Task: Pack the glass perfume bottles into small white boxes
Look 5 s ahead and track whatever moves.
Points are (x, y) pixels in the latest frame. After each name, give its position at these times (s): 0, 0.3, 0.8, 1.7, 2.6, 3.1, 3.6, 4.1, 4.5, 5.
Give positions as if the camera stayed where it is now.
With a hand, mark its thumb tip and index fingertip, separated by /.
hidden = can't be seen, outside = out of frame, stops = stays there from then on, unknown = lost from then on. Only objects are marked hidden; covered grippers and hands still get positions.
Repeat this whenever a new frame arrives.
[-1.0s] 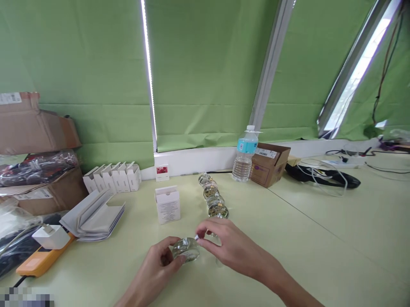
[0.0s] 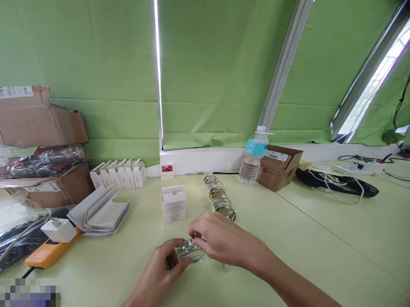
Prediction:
clear glass perfume bottle: (189, 252) (188, 253) (189, 252) (190, 252) (187, 252) (186, 254) (190, 251) (190, 251) (190, 252) (182, 245)
shiny perfume bottle cap: (228, 262) (228, 262) (228, 262) (228, 262) hidden hidden hidden (203, 230) (193, 232) (186, 230)
left hand: (189, 257)/(190, 249) (190, 257)/(190, 249) (189, 257)/(189, 248) (189, 258)/(190, 250) (189, 257)/(189, 250) (189, 257)/(189, 250) (189, 256)/(189, 249) (188, 257)/(189, 250) (189, 257)/(190, 250) (184, 248)/(183, 238)
right hand: (195, 240)/(196, 246) (195, 241)/(196, 247) (194, 240)/(197, 246) (194, 236)/(191, 241) (193, 241)/(200, 250) (189, 241)/(199, 246) (232, 261)/(229, 263) (205, 233)/(203, 239) (194, 230)/(196, 235) (187, 234)/(184, 235)

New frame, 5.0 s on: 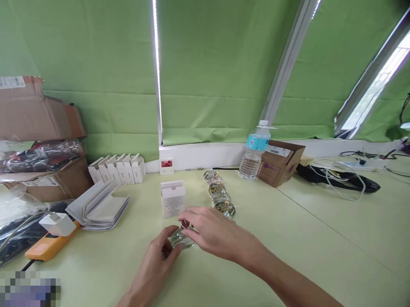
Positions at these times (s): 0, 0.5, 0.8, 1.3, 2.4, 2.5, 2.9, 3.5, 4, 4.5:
clear glass perfume bottle: (181, 240) (181, 237) (181, 238) (180, 235) (181, 239) (180, 240) (178, 205) (185, 197) stops
shiny perfume bottle cap: (185, 225) (185, 224) (184, 226) (183, 227) (183, 228) (183, 228) (196, 197) (199, 194) (199, 198) (200, 197)
small white box with green picture: (172, 200) (172, 200) (172, 200) (172, 200) (175, 200) (175, 200) (177, 198) (185, 209) stops
left hand: (183, 242)/(182, 233) (181, 239)/(179, 230) (181, 239)/(181, 230) (181, 241)/(180, 230) (168, 200)/(170, 196) (169, 200)/(173, 198) (174, 206)/(181, 205) (180, 208)/(178, 207) (182, 210)/(179, 207) (183, 212)/(180, 206)
right hand: (186, 229)/(183, 230) (183, 227)/(188, 232) (184, 228)/(187, 231) (183, 244)/(184, 231) (186, 244)/(184, 233) (186, 245)/(184, 233) (186, 213)/(186, 200) (193, 203)/(193, 195) (196, 205)/(190, 198) (198, 204)/(190, 199)

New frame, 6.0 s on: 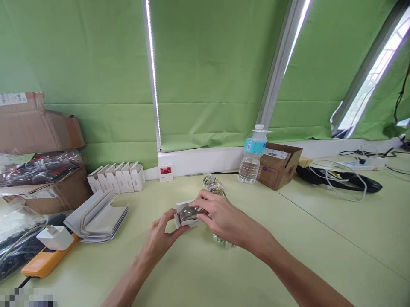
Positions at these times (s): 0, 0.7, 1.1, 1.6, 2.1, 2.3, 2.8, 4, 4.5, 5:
left hand: (185, 226)/(180, 214) (185, 227)/(180, 214) (186, 227)/(181, 213) (185, 225)/(182, 209) (184, 220)/(188, 205) (184, 218)/(191, 211) (184, 211)/(180, 207) (186, 211)/(186, 205) (184, 209)/(186, 207) (185, 212)/(182, 203)
right hand: (202, 213)/(190, 212) (200, 219)/(190, 220) (202, 222)/(187, 223) (195, 222)/(187, 225) (199, 222)/(190, 215) (202, 209)/(193, 212) (201, 204)/(196, 195) (196, 208)/(194, 212) (198, 207)/(196, 214) (197, 208)/(196, 215)

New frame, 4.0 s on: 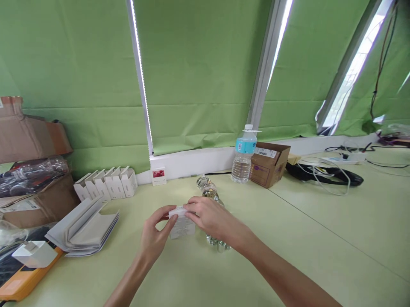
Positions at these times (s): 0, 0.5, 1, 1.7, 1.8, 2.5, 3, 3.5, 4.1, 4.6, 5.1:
small white box with green picture: (182, 223) (181, 223) (181, 222) (181, 227) (184, 228) (181, 186) (176, 174) stops
left hand: (177, 216)/(177, 209) (174, 214)/(177, 211) (176, 217)/(173, 207) (184, 235)/(182, 221) (184, 235)/(182, 225) (170, 224)/(170, 221) (168, 219)/(171, 222) (168, 220)/(171, 222) (148, 211)/(151, 214) (153, 216)/(155, 219) (144, 199)/(141, 190)
right hand: (187, 212)/(185, 216) (188, 211)/(188, 218) (187, 213)/(188, 219) (184, 225)/(178, 218) (187, 226)/(183, 221) (178, 182)/(179, 177) (174, 170)/(175, 167) (171, 168)/(172, 163) (145, 249)/(153, 262) (152, 271)/(159, 278) (151, 278)/(156, 277)

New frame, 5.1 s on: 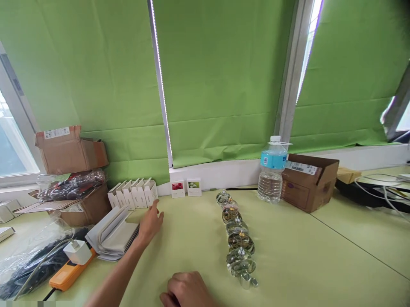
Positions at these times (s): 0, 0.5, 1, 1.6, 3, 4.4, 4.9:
small white box with printed text: (151, 193) (151, 194) (162, 199) (179, 233) (175, 231) stops
white folded cardboard insert: hidden hidden hidden hidden (127, 231) (101, 220) (137, 213)
left hand: (162, 212)/(160, 202) (148, 197)/(147, 192) (160, 198)/(157, 197) (169, 228)/(168, 224) (129, 233)/(130, 239) (124, 214)/(125, 217) (153, 229)/(152, 233)
right hand: (166, 300)/(171, 300) (158, 301)/(169, 298) (162, 302)/(171, 300) (167, 299)/(173, 304) (164, 297)/outside (165, 298)/outside (172, 243)/(167, 235)

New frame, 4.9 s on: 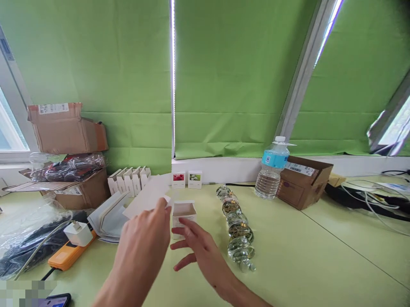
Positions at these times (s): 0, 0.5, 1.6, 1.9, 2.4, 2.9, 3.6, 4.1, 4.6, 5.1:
small white box with printed text: (184, 215) (184, 215) (184, 215) (184, 215) (184, 215) (182, 219) (187, 242) stops
white folded cardboard insert: (149, 198) (174, 220) (183, 232) (186, 252) (190, 252) (187, 257) (198, 209) (197, 204) (193, 208) (198, 207)
left hand: (165, 214)/(163, 218) (190, 246)/(190, 244) (182, 222)/(181, 211) (182, 252)/(189, 237) (176, 205)/(173, 197) (184, 208)/(183, 215) (185, 224)/(191, 225) (188, 217)/(193, 221) (180, 217)/(176, 194) (176, 218)/(183, 199)
right hand: (187, 227)/(177, 221) (193, 219)/(180, 221) (198, 223)/(190, 213) (196, 255)/(192, 237) (198, 259)/(198, 249) (197, 265)/(201, 255) (212, 202)/(208, 199) (211, 205)/(209, 201) (211, 206)/(212, 209) (207, 210)/(206, 204)

